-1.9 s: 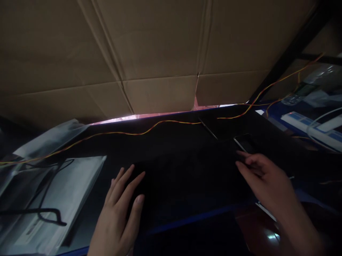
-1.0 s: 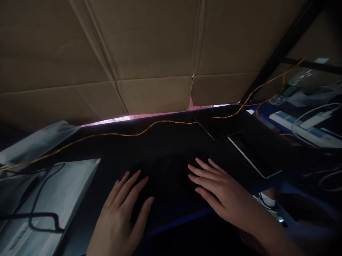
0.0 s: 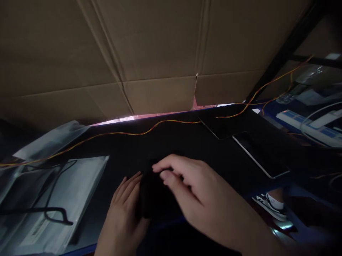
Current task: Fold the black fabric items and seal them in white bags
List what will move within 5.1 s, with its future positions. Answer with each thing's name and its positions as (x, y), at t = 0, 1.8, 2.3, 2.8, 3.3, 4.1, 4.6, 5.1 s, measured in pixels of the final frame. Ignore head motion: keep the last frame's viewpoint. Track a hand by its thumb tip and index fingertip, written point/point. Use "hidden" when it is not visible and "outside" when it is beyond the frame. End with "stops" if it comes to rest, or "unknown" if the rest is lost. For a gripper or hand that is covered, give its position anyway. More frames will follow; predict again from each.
black fabric item: (155, 191) (165, 185) (165, 185) (165, 185) (188, 192) (168, 174) hidden hidden
translucent white zip bag: (69, 199) hidden (136, 183) (119, 191) (124, 185) (140, 197) (143, 203) (150, 203)
right hand: (169, 170)/(160, 173) (205, 168)/(197, 157) (159, 204)/(145, 197) (153, 214)/(143, 193) (199, 199)/(182, 179) (162, 213)/(150, 199) (142, 233)/(136, 216) (159, 228)/(146, 212)

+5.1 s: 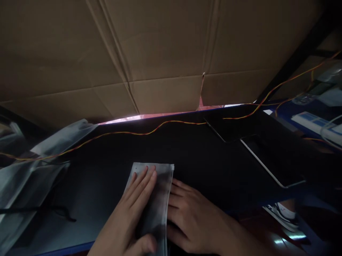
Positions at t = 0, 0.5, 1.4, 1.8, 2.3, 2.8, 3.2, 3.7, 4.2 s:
translucent white zip bag: (151, 206) (145, 204) (145, 209) (146, 213) (151, 210) (158, 219) (160, 223) (159, 226) (156, 228)
left hand: (158, 248)/(154, 180) (159, 243)/(155, 181) (156, 234)/(152, 182) (152, 200)/(158, 171) (159, 164)/(162, 165) (168, 161)/(166, 173) (167, 163)/(165, 177) (163, 164)/(162, 179) (163, 166)/(163, 180)
right hand: (159, 233)/(147, 216) (141, 231)/(130, 203) (164, 226)/(162, 207) (178, 173)/(171, 174) (165, 161)/(166, 168) (170, 166)/(174, 176) (168, 184)/(171, 181) (164, 189)/(173, 191) (171, 195)/(167, 187)

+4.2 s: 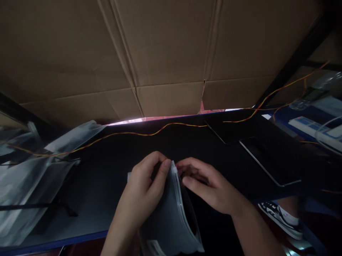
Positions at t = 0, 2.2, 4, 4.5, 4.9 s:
translucent white zip bag: (163, 213) (88, 192) (156, 186) (156, 190) (163, 185)
left hand: (169, 160)/(168, 173) (105, 191)/(109, 176) (158, 184)/(151, 161) (153, 225)/(169, 213) (160, 219)/(174, 219)
right hand: (176, 186)/(172, 180) (192, 183)/(191, 167) (195, 176)/(194, 159) (188, 212)/(180, 211) (181, 220)/(177, 226)

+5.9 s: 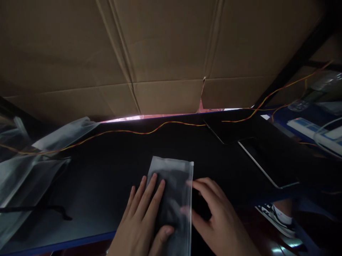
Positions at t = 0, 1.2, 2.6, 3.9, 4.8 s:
black fabric item: (170, 203) (202, 169) (184, 187) (178, 189) (169, 172)
translucent white zip bag: (167, 206) (90, 187) stops
left hand: (168, 223)/(165, 186) (131, 210)/(142, 195) (145, 202)/(148, 194) (154, 176)/(158, 161) unknown
right hand: (187, 204)/(186, 186) (188, 185)/(186, 173) (230, 176)/(227, 165) (226, 200)/(230, 226) (200, 182)/(190, 159)

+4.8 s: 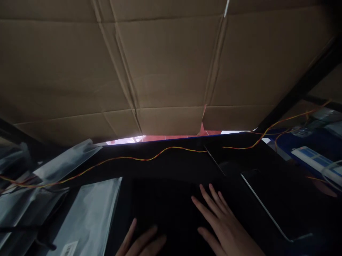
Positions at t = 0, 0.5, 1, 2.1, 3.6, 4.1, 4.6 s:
black fabric item: (168, 212) (171, 206) (168, 215) (172, 208) (179, 222) (180, 222) (184, 218)
right hand: (202, 226)/(192, 197) (194, 200)/(183, 191) (175, 207)/(176, 178) (177, 198)/(178, 175) (216, 221)/(203, 200) (226, 207)/(221, 204) (221, 215)/(207, 202)

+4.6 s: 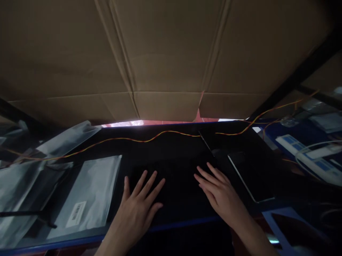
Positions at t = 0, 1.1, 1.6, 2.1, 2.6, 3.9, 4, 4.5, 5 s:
black fabric item: (176, 186) (171, 185) (178, 183) (173, 181) (150, 188) (165, 189) stops
translucent white zip bag: (91, 193) (91, 193) (91, 193) (91, 193) (91, 193) (93, 190) (95, 192) (108, 197) (122, 198)
left hand: (159, 201)/(167, 181) (151, 207)/(160, 193) (149, 206)/(159, 191) (149, 204)/(155, 187) (142, 200)/(146, 182) (110, 204)/(108, 203) (111, 203)/(110, 209) (123, 212)/(121, 222) unknown
right hand: (206, 185)/(196, 175) (194, 190)/(185, 179) (206, 182)/(205, 168) (200, 178)/(200, 177) (167, 193)/(158, 180) (208, 183)/(197, 172) (201, 187)/(191, 175) (152, 211)/(142, 197) (149, 202)/(143, 212)

